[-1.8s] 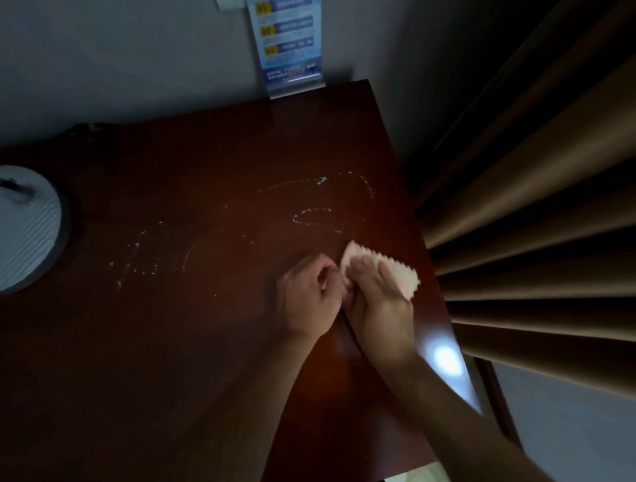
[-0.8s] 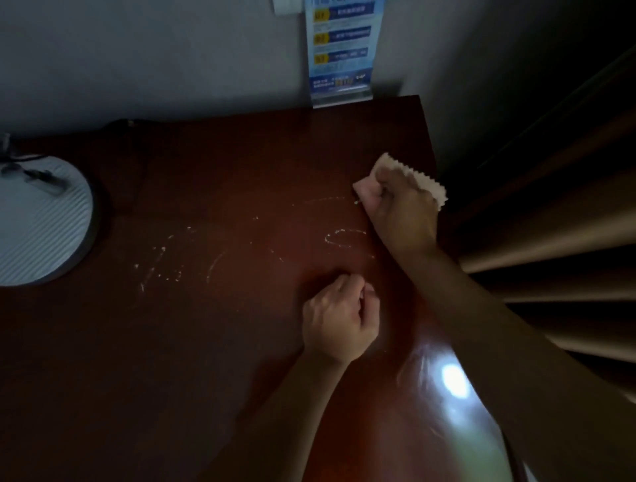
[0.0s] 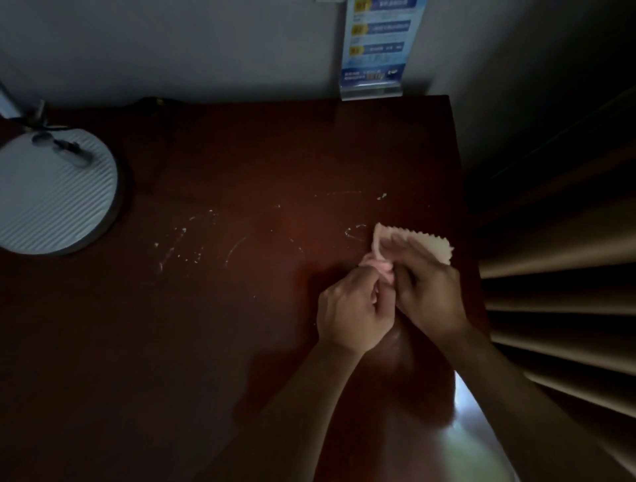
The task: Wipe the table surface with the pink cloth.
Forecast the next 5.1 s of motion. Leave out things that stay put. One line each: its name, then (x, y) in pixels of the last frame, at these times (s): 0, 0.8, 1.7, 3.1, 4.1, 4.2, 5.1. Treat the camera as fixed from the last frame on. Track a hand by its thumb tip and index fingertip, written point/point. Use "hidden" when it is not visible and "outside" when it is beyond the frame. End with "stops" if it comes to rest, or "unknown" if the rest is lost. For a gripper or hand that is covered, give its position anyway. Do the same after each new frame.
pink cloth with zigzag edge: (407, 250) (390, 173) (373, 254) (257, 221) (197, 274) (204, 238) (125, 218)
left hand: (380, 278)/(378, 288) (342, 269)/(338, 277) (342, 271)/(337, 283) (152, 287)/(150, 297) (136, 279)/(137, 281) (134, 279)/(137, 280) (95, 288)/(103, 287)
right hand: (398, 261)/(384, 246) (387, 172)/(374, 161) (359, 266)/(345, 250) (253, 229)/(243, 213) (191, 283)/(182, 270) (200, 244)/(188, 228) (106, 230)/(115, 226)

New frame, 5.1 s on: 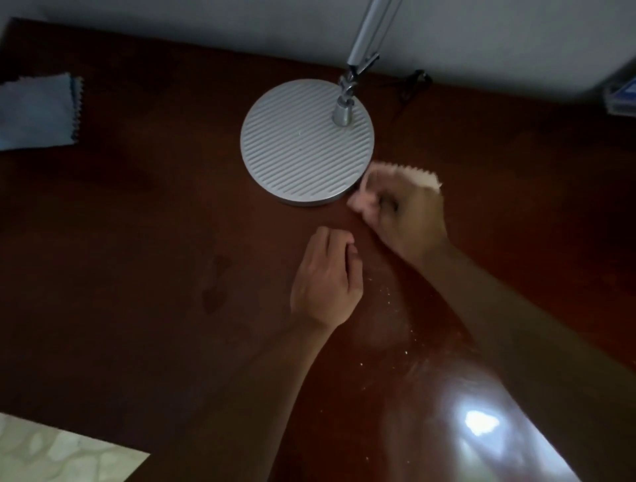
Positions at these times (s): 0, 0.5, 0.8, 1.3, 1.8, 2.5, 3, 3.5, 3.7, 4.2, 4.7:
pink cloth with zigzag edge: (394, 186) (428, 195) (439, 260) (427, 258) (428, 214) (382, 239) (372, 226) (360, 338) (386, 351) outside outside
left hand: (346, 246)/(347, 247) (349, 252)/(347, 255) (349, 253)/(348, 255) (349, 252)/(347, 256) (350, 254)/(348, 255) (344, 240)/(340, 236) (340, 234)/(334, 238) (330, 298)/(325, 296) (351, 313)/(348, 309) (535, 356)/(536, 353) (552, 334)/(543, 323)
right hand: (377, 194)/(368, 191) (419, 195)/(404, 183) (434, 267)/(417, 250) (419, 261)/(402, 245) (424, 222)/(407, 206) (374, 249)/(356, 250) (355, 237)/(339, 232) (320, 357)/(327, 322) (362, 362)/(353, 334) outside outside

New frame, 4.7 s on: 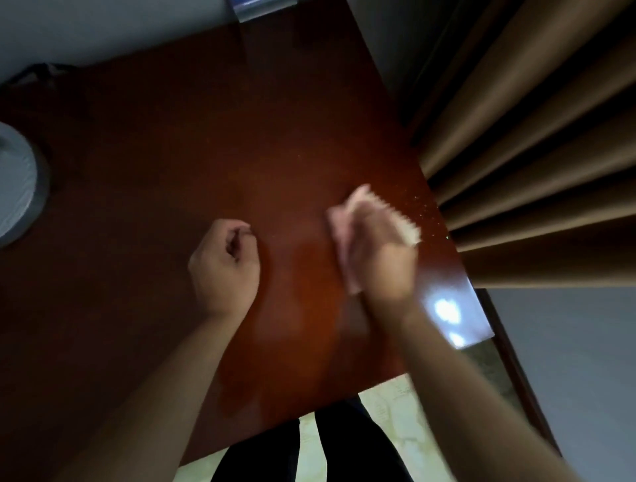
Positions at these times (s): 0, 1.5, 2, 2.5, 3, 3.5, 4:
pink cloth with zigzag edge: (373, 225) (305, 210) (275, 177) (225, 150) (203, 133) (163, 92) (270, 92)
left hand: (243, 231)/(248, 225) (225, 204)/(227, 209) (217, 194)/(217, 204) (206, 192)/(201, 193) (191, 186)/(195, 200) (172, 176)/(167, 176) (182, 194)/(185, 193)
right hand: (354, 216)/(352, 223) (274, 222)/(281, 214) (245, 194)/(249, 185) (192, 171)/(200, 168) (177, 150)/(184, 147) (127, 105)/(136, 98) (238, 90)/(252, 98)

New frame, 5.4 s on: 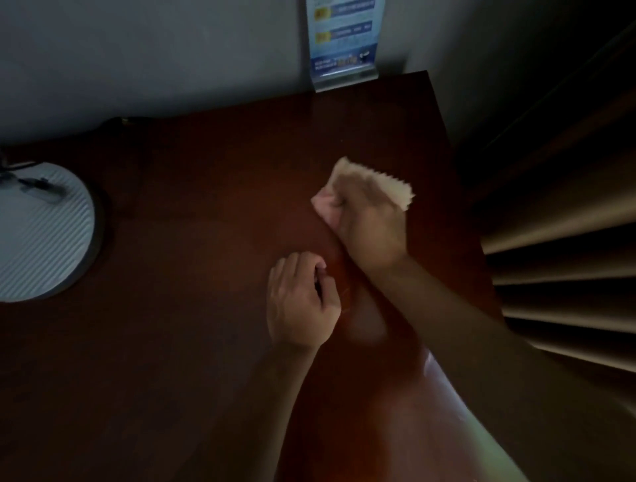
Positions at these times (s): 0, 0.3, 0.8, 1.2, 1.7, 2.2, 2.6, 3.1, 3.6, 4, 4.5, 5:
pink cloth with zigzag edge: (363, 191) (378, 126) (407, 126) (408, 258) (278, 353) outside outside (68, 414) (105, 460) (88, 425) (228, 378) (468, 322)
left hand: (318, 273)/(321, 272) (319, 269)/(322, 271) (317, 268)/(320, 272) (310, 275)/(319, 276) (147, 463)/(153, 447) outside outside outside outside outside/(41, 474) (176, 403)/(181, 399) (338, 349)/(344, 324)
right hand: (328, 196)/(342, 195) (336, 120)/(354, 126) (370, 122)/(387, 129) (378, 255)/(386, 255) (230, 355)/(257, 342) outside/(135, 481) outside (44, 442)/(42, 431) outside (40, 467)/(69, 444) (198, 421)/(195, 396) (457, 314)/(453, 302)

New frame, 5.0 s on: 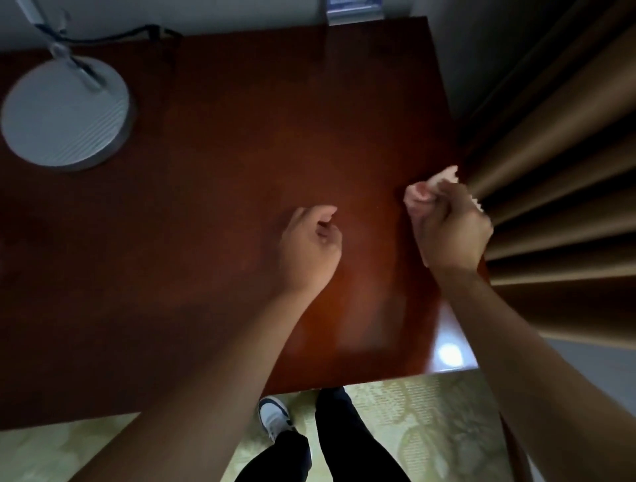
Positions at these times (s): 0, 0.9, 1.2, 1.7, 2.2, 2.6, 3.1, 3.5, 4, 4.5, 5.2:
pink cloth with zigzag edge: (441, 201) (468, 273) (420, 288) (241, 223) (19, 393) (41, 350) (131, 152) (59, 311) (82, 297) (223, 331) (341, 315)
left hand: (330, 225)/(336, 207) (387, 268)/(395, 267) (362, 265)/(369, 263) (113, 327)/(118, 314) outside outside (30, 291)/(41, 286) (15, 287)/(28, 284) (11, 313)/(28, 306) (141, 323)/(150, 320) (298, 284)/(301, 283)
right hand: (432, 188)/(431, 190) (464, 262)/(454, 260) (398, 292)/(400, 281) (224, 224)/(224, 216) outside (10, 389)/(14, 370) (89, 144)/(115, 140) (18, 344)/(34, 336) (44, 324)/(54, 307) (185, 344)/(202, 330) (297, 330)/(310, 315)

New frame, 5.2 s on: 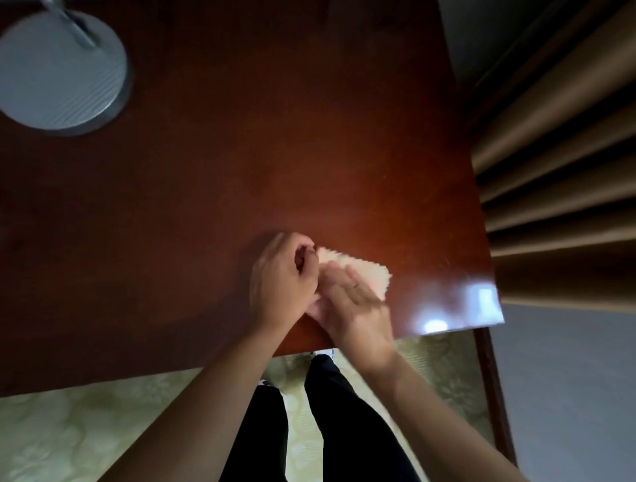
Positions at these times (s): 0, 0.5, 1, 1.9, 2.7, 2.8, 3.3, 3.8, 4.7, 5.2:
pink cloth with zigzag edge: (350, 279) (312, 188) (282, 164) (272, 142) (201, 138) (175, 112) (60, 222) outside outside outside
left hand: (308, 250)/(311, 249) (262, 237)/(263, 231) (247, 242)/(234, 222) (221, 234)/(217, 219) (176, 247)/(174, 239) (143, 260)/(144, 251) outside outside outside outside
right hand: (308, 293)/(319, 281) (286, 210)/(289, 199) (254, 174)/(263, 165) (252, 158)/(253, 153) (188, 148)/(182, 147) (157, 114)/(155, 113) (47, 219)/(45, 224) outside outside outside

